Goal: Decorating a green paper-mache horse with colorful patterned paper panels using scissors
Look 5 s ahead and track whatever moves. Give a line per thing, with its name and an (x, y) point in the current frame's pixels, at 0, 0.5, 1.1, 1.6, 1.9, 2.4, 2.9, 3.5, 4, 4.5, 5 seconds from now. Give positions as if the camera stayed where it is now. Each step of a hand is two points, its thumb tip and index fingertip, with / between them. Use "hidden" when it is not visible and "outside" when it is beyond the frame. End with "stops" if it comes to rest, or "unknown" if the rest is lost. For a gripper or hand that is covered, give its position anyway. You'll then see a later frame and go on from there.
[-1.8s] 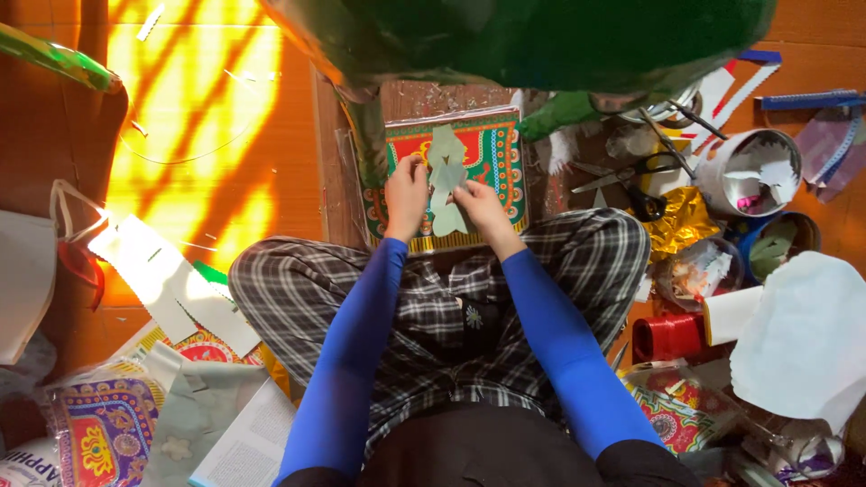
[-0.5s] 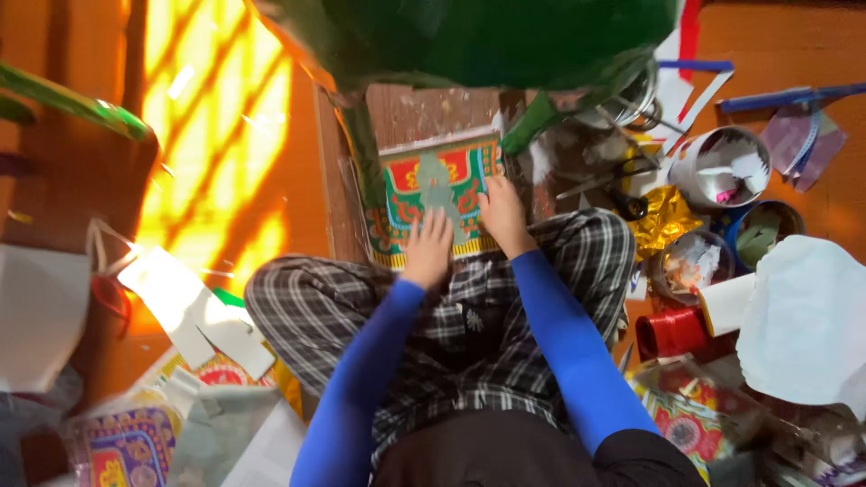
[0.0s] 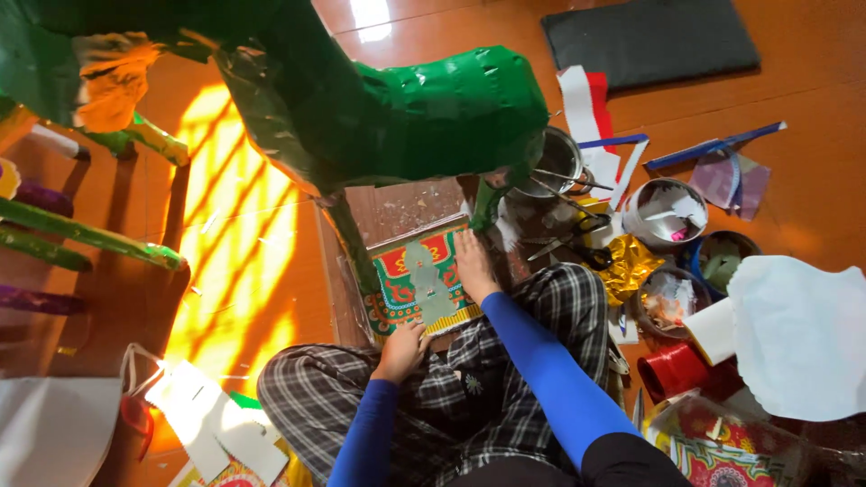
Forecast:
green patterned paper panel: (425, 281) (428, 282) (428, 277) (418, 276) (428, 294) (470, 280) (452, 220) (440, 175) (446, 164) (447, 164) (448, 157)
grey-green paper cutout: (426, 281) (430, 282) (436, 279) (446, 280) (453, 280) (470, 282) (451, 221) (445, 178) (450, 165) stops
left hand: (435, 338)/(426, 334) (439, 336)/(431, 333) (426, 321)/(422, 318) (406, 299)/(372, 262) (416, 304)/(421, 293) (378, 301)/(379, 299) (348, 205)/(353, 214) (333, 169)/(334, 179) (342, 163)/(332, 171) (435, 116)/(435, 100) (467, 80)/(435, 51)
right hand: (455, 255)/(456, 230) (461, 254)/(449, 242) (453, 262)/(458, 240) (460, 299)/(441, 291) (457, 298)/(445, 276) (523, 243)/(521, 237) (547, 165)/(547, 174) (536, 125)/(538, 137) (536, 114)/(544, 126) (529, 119)/(535, 128) (527, 109)/(533, 109)

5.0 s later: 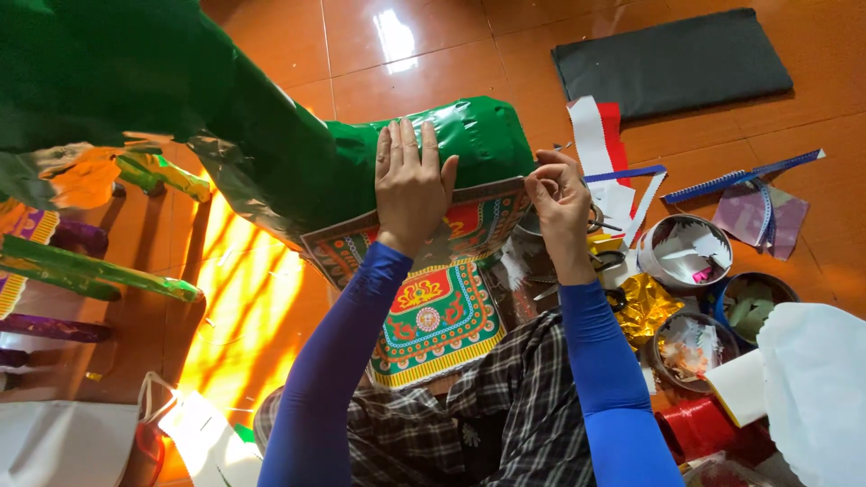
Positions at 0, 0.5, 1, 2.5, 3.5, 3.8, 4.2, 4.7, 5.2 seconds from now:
bunch of white serrated paper strips: (210, 440) (210, 440) (210, 440) (210, 440) (210, 440) (210, 440) (210, 440) (227, 467) (233, 424)
left hand: (458, 152)/(427, 123) (456, 158)/(430, 129) (451, 154)/(426, 128) (331, 189)/(318, 151) unknown
right hand: (524, 177)/(530, 177) (525, 178)/(531, 182) (538, 178)/(547, 161) (496, 324)/(495, 312) (483, 332)/(484, 333) (487, 335)/(491, 331) (496, 327)/(501, 323) (492, 320)/(491, 315) (488, 327)/(491, 321)

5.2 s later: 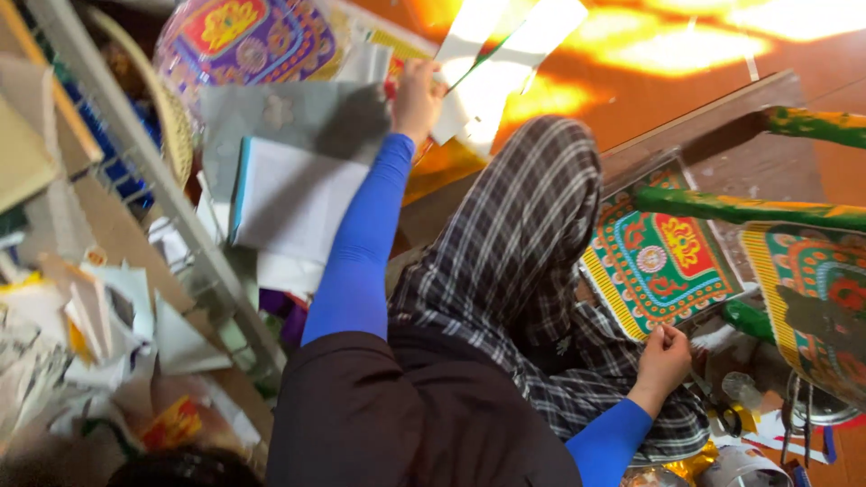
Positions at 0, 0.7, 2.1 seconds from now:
grey paper sheet: (291, 115) (273, 113) (266, 129)
left hand: (432, 86)/(437, 69) (368, 94)/(373, 67) (311, 61)/(306, 57)

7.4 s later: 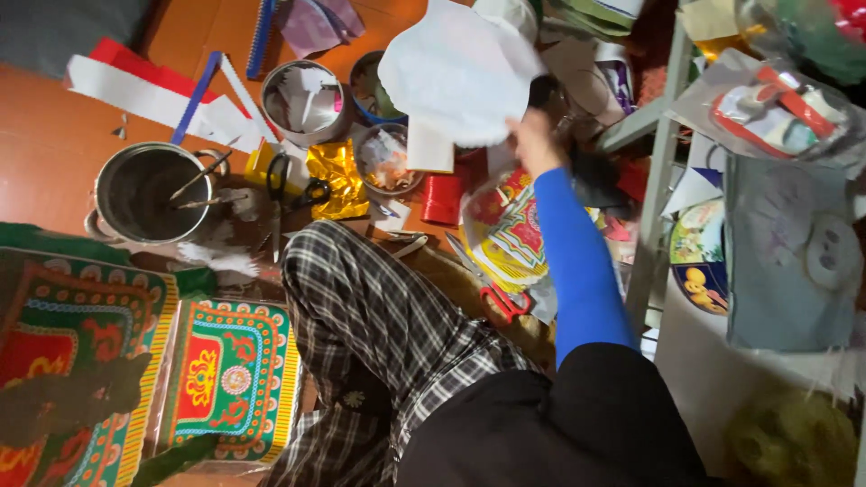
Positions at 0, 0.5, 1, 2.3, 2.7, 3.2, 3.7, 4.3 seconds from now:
large white scalloped paper sheet: (457, 74) (500, 26) (431, 66) stops
white rectangular folded paper: hidden hidden hidden (349, 251) (325, 479) (319, 397) (257, 424) (255, 422)
red-handled scissors: (492, 287) (492, 287) (492, 287) (492, 287) (492, 287) (484, 277) (479, 271) (420, 277)
right hand: (504, 118)/(513, 116) (545, 13)/(545, 0) (520, 68)/(512, 95) (402, 286)/(379, 300) outside/(268, 483) (289, 393)/(293, 393) (490, 287)/(483, 266) (432, 299)/(413, 258)

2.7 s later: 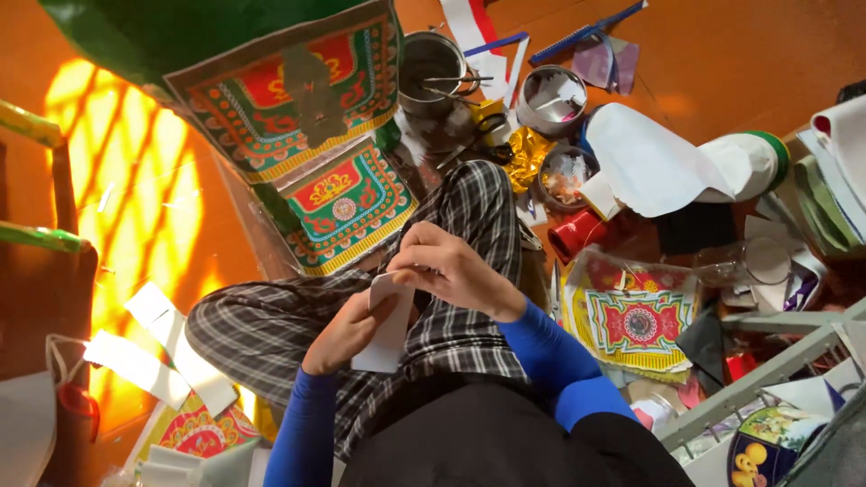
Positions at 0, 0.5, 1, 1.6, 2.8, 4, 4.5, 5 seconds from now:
white rectangular folded paper: (386, 322) (390, 291) (324, 278) (326, 275) (129, 314) (144, 339) (121, 380) (116, 380)
red-handled scissors: (555, 291) (552, 308) (549, 325) (539, 268) (336, 351) (338, 358) (338, 358) (335, 366)
left hand: (391, 303)/(410, 294) (373, 327)/(395, 317) (333, 275)/(333, 270) (326, 267)/(334, 261) (106, 323)/(181, 282) (150, 351)/(135, 356) (113, 372)/(97, 357) (103, 380)/(91, 355)
right hand: (394, 274)/(390, 271) (437, 241)/(434, 244) (548, 343)/(551, 326) (527, 293)/(533, 260) (326, 383)/(319, 365) (341, 379)/(325, 378) (333, 387)/(322, 375) (326, 398)/(310, 379)

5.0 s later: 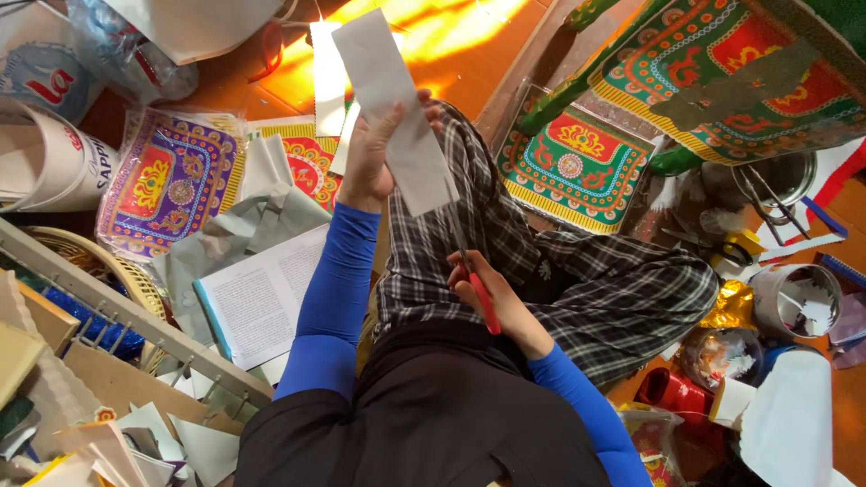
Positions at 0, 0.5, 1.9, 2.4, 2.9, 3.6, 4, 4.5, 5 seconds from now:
white rectangular folded paper: (395, 114) (419, 128) (431, 171) (436, 184) (452, 208) (450, 233) (438, 234) (374, 206) (345, 256)
red-handled scissors: (474, 275) (469, 262) (473, 264) (471, 260) (474, 256) (474, 255) (469, 261) (459, 266) (472, 272)
left hand: (399, 106)/(402, 80) (425, 116)/(422, 102) (398, 94)/(427, 89) (409, 100)/(440, 87) (427, 116)/(459, 97) (438, 146)/(466, 126) (422, 146)/(448, 126) (352, 191)/(360, 188) (350, 247)/(338, 256)
right hand: (453, 287)/(450, 261) (451, 272)/(450, 253) (456, 263)/(453, 265) (451, 259)/(447, 258) (450, 247)/(448, 239) (455, 239)/(448, 223) (429, 259)/(440, 221) (444, 262)/(446, 255) (453, 257)/(453, 256)

